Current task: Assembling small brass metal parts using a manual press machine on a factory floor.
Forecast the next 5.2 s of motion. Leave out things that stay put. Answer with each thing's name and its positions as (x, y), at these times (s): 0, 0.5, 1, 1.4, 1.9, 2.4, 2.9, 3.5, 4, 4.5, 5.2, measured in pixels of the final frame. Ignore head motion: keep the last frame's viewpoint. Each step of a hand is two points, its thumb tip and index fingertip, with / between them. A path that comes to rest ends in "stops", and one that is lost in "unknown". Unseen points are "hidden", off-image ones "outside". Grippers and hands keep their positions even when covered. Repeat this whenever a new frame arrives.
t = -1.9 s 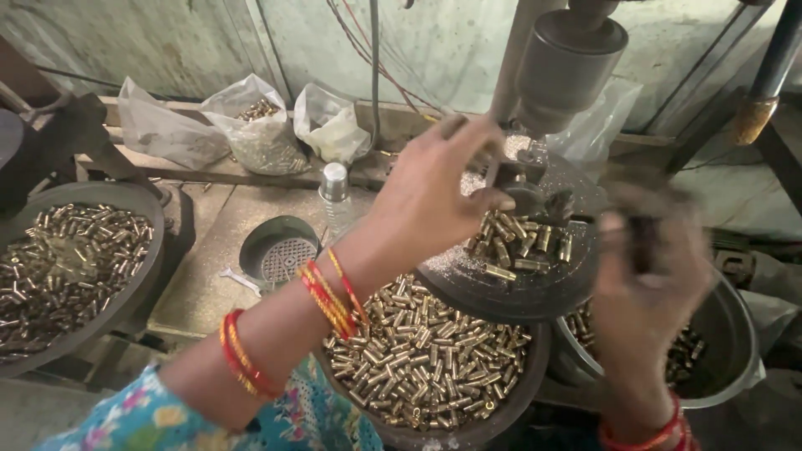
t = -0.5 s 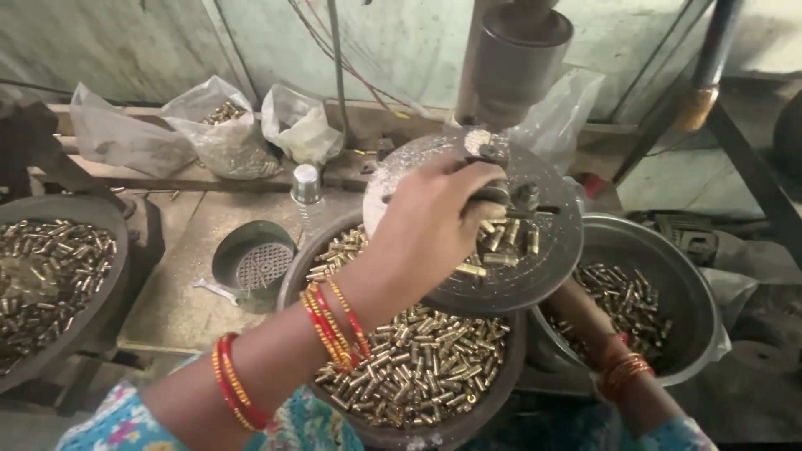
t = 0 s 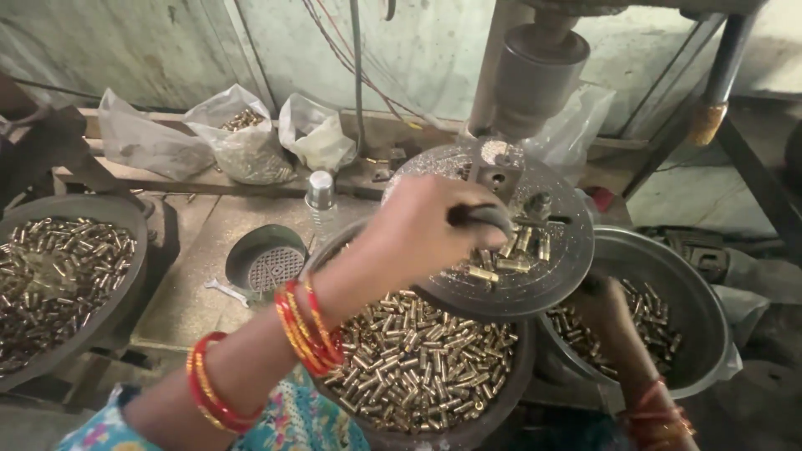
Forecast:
round steel holder jig: (489, 222) (499, 220) (509, 228) (498, 215) (497, 203) (489, 202) (491, 211) (498, 195) (487, 217) (454, 210) (502, 215)
small brass pin: hidden (580, 232) (538, 230) (520, 231) (505, 206) (491, 182) (491, 191) hidden hidden hidden hidden
left hand: (496, 240)/(504, 216) (496, 228)/(510, 199) (502, 234)/(513, 222) (496, 211)/(499, 206) (485, 210)/(488, 180) (483, 209)/(465, 120) (480, 213)/(467, 139) (502, 207)/(507, 175) (495, 233)/(503, 215) (459, 217)/(458, 188) (500, 231)/(513, 200)
right hand: (565, 288)/(564, 274) (573, 232)/(576, 204) (550, 233)/(568, 218) (538, 231)/(554, 182) (542, 236)/(534, 214) (663, 43)/(677, 38) (683, 30)/(691, 26) (525, 275)/(519, 262) (545, 299)/(539, 277) (545, 314)/(536, 299) (595, 225)/(598, 202)

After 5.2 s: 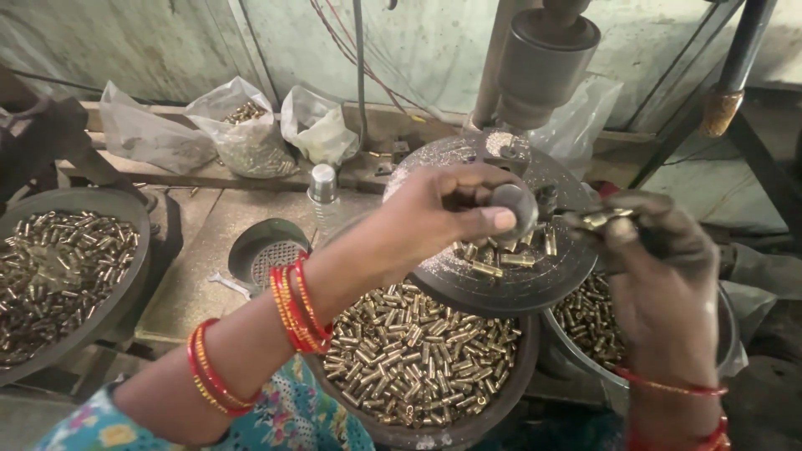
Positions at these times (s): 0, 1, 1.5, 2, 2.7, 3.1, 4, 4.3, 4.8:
round steel holder jig: (513, 210) (501, 196) (510, 204) (518, 188) (475, 220) (444, 228) (371, 228) (359, 220) (434, 177)
small pile of brass parts: (504, 251) (504, 251) (504, 251) (504, 251) (515, 233) (490, 243) (385, 259) hidden hidden
small brass pin: (601, 219) (540, 194) (512, 182) (517, 168) hidden hidden hidden hidden hidden
left hand: (511, 227)/(524, 195) (493, 203)/(497, 168) (501, 204)/(475, 128) (513, 187)/(482, 128) (479, 226)/(491, 205) (451, 230)/(454, 208) (377, 230)/(388, 215) (360, 215)/(373, 203) (439, 182)/(437, 154)
right hand: (608, 220)/(610, 198) (561, 217)/(559, 197) (715, 55)/(726, 50) (710, 37)/(719, 12) (540, 210)/(521, 179) (519, 228)/(500, 197) (414, 255)/(395, 195) (418, 291)/(387, 221) (588, 307)/(556, 278)

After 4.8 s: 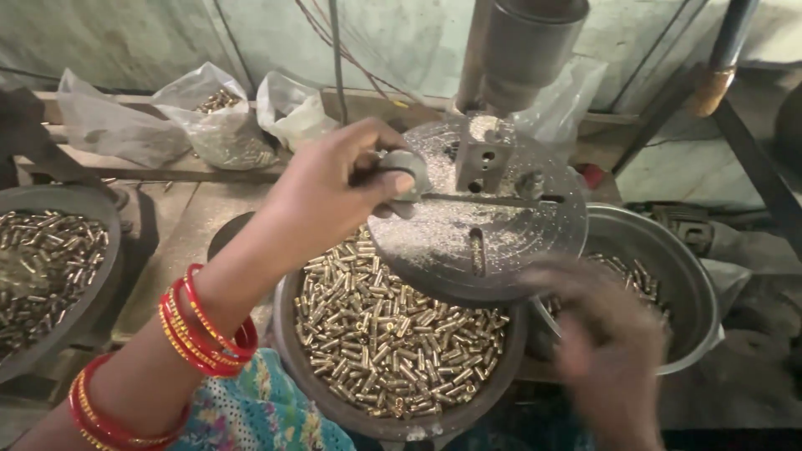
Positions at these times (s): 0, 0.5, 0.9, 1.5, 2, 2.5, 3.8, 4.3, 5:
round steel holder jig: (402, 175) (455, 199) (464, 192) (508, 213) (504, 222) (471, 184) (490, 178) (492, 185) (486, 177)
small brass pin: hidden hidden hidden (603, 209) (535, 221) (482, 159) (488, 158) (490, 164) hidden
left hand: (407, 181)/(405, 151) (460, 209)/(468, 181) (470, 200)/(471, 170) (514, 225)/(527, 200) (505, 234)/(512, 205) (463, 191)/(474, 157) (482, 178)/(461, 93) (478, 185)/(449, 104) (476, 177)/(459, 126)
right hand: (563, 303)/(530, 276) (546, 281)/(536, 255) (543, 259)/(526, 250) (626, 211)/(631, 199) (551, 214)/(550, 201) (535, 206)/(534, 185) (542, 215)/(530, 196) (684, 22)/(693, 3) (641, 102)/(646, 96)

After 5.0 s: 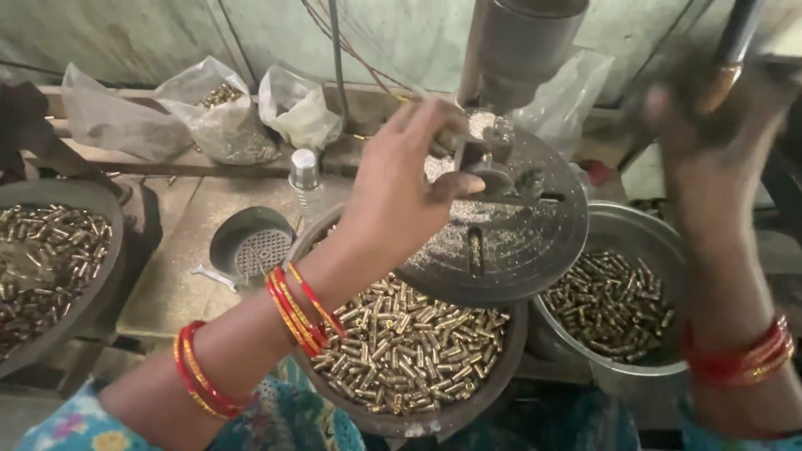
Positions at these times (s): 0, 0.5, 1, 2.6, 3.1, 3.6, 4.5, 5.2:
round steel holder jig: (489, 182) (496, 182) (458, 202) (490, 178) (492, 185) (488, 183) (472, 203) (496, 211)
left hand: (479, 181)/(462, 130) (501, 194)/(507, 156) (469, 214)/(474, 186) (478, 181)/(476, 132) (475, 181)/(454, 109) (476, 175)/(448, 102) (479, 223)/(489, 200) (492, 223)/(502, 196)
right hand: (648, 102)/(654, 96) (536, 257)/(529, 254) (605, 234)/(603, 221) (565, 201)/(562, 184) unknown

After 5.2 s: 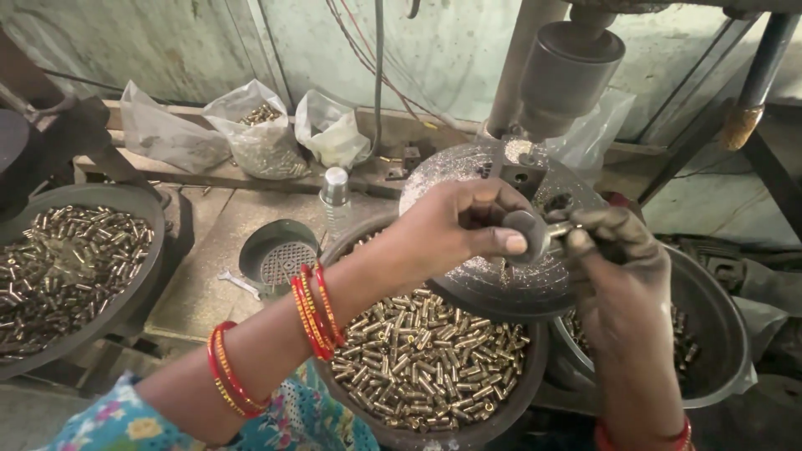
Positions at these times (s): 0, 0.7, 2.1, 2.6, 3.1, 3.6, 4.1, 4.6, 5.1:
round steel holder jig: (525, 236) (505, 208) (522, 199) (524, 201) (521, 226) (471, 206) (499, 212) (520, 217) (541, 236)
small brass pin: (558, 231) (516, 184) (521, 179) hidden hidden hidden hidden hidden hidden
left hand: (522, 246)/(531, 222) (498, 215)/(511, 187) (511, 196)/(485, 134) (530, 214)/(532, 182) (541, 245)/(540, 225) (475, 219)/(481, 185) (505, 224)/(515, 190) (525, 230)/(533, 200) (537, 248)/(546, 221)
right hand: (579, 236)/(588, 220) (563, 229)/(561, 211) (734, 60)/(734, 50) (565, 257)/(558, 249) (568, 257)/(561, 247) (538, 305)/(533, 293) (545, 256)/(539, 244) (588, 289)/(583, 275) (601, 231)/(598, 219)

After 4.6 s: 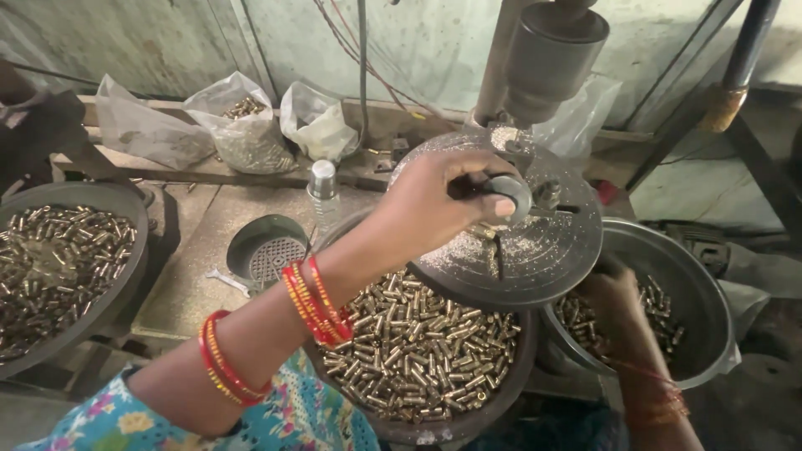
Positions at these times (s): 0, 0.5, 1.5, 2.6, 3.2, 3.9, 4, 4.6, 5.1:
round steel holder jig: (508, 199) (528, 216) (493, 193) (506, 200) (514, 195) (515, 186) (515, 189) (470, 199) (473, 198)
small brass pin: hidden (561, 216) (506, 170) (506, 179) (513, 173) hidden hidden hidden hidden
left hand: (513, 211)/(520, 182) (524, 228)/(532, 202) (488, 207)/(484, 181) (498, 197)/(481, 112) (497, 193)/(467, 119) (526, 202)/(526, 169) (527, 203)/(527, 173) (476, 209)/(479, 183) (481, 205)/(482, 175)
right hand: (575, 270)/(570, 257) (585, 211)/(583, 200) (543, 198)/(546, 177) unknown

